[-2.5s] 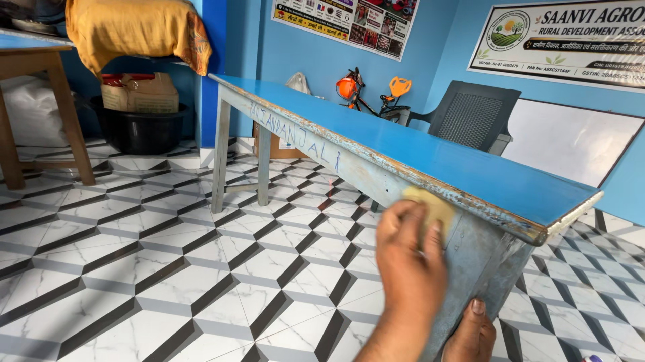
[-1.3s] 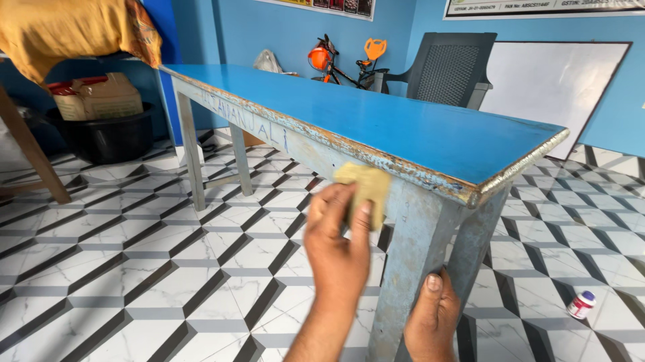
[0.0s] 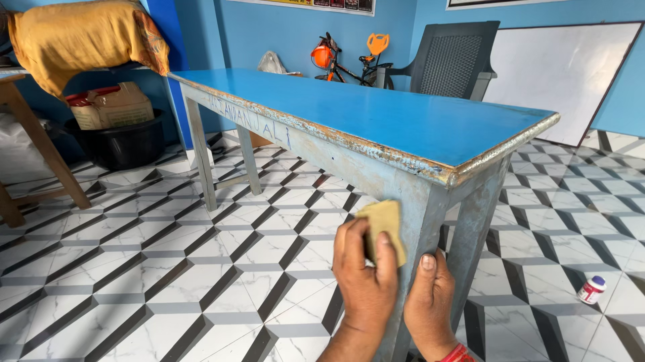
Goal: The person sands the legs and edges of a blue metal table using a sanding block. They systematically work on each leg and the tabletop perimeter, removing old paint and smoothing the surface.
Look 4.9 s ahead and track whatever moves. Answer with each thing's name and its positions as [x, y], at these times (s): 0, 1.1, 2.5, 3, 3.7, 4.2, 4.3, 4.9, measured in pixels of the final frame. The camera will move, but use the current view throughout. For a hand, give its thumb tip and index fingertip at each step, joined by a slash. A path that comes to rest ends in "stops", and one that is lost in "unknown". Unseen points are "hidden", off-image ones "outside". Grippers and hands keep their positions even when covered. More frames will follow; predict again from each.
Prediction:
folded yellow sandpaper: [382, 230] [374, 260] [353, 326] [343, 340] [333, 344] [350, 351] [354, 354] outside
left hand: [385, 233]/[373, 221] [376, 270]/[363, 265] [354, 319]/[345, 321] [343, 339]/[339, 347] [333, 347]/[332, 358] [349, 357]/outside [354, 360]/outside outside
right hand: [428, 253]/[407, 255] [429, 242]/[392, 238] [404, 219]/[394, 245] [399, 291]/[382, 279] [384, 322]/[367, 328] outside/[377, 360] outside outside/[378, 354]

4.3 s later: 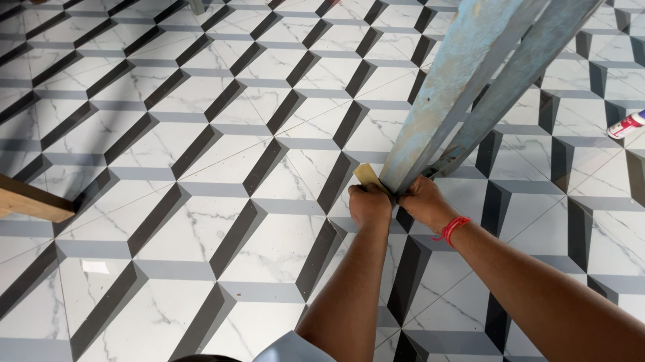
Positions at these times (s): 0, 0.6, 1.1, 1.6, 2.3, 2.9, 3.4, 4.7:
folded yellow sandpaper: [371, 179] [364, 193] [354, 191] [359, 192] [367, 196] [369, 186] [373, 184] [400, 155]
left hand: [371, 184]/[366, 191] [369, 199]/[361, 199] [362, 199]/[347, 193] [361, 203]/[359, 198] [361, 202]/[363, 198] [361, 193]/[365, 190] [365, 185]/[366, 187] [386, 127]/[379, 121]
right hand: [398, 200]/[393, 188] [393, 198]/[397, 181] [395, 198]/[395, 171] [397, 198]/[398, 174] [400, 199]/[397, 179] [403, 198]/[399, 183] [407, 201]/[400, 181] [422, 138]/[409, 144]

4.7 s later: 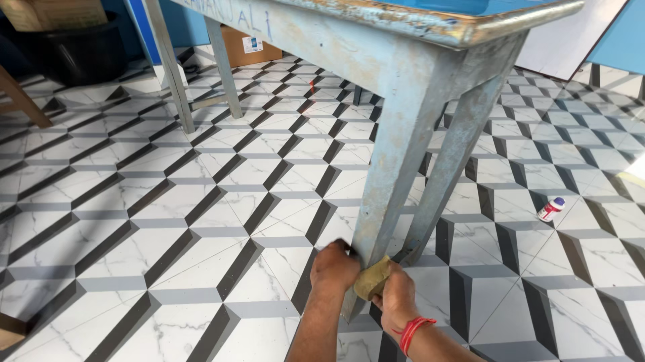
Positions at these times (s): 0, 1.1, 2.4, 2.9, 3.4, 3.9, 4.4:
folded yellow sandpaper: [372, 279] [425, 202] [465, 89] [468, 162] [460, 197] [470, 222] [461, 235]
left hand: [354, 256]/[349, 249] [425, 151]/[433, 164] [444, 91]/[435, 85] [446, 158]/[443, 136] [436, 216]/[433, 190] [441, 219]/[438, 199] [446, 210]/[445, 195]
right hand: [389, 262]/[380, 267] [438, 177]/[424, 174] [461, 88]/[460, 91] [463, 162]/[461, 162] [455, 200]/[456, 195] [472, 218]/[464, 219] [460, 231]/[457, 228]

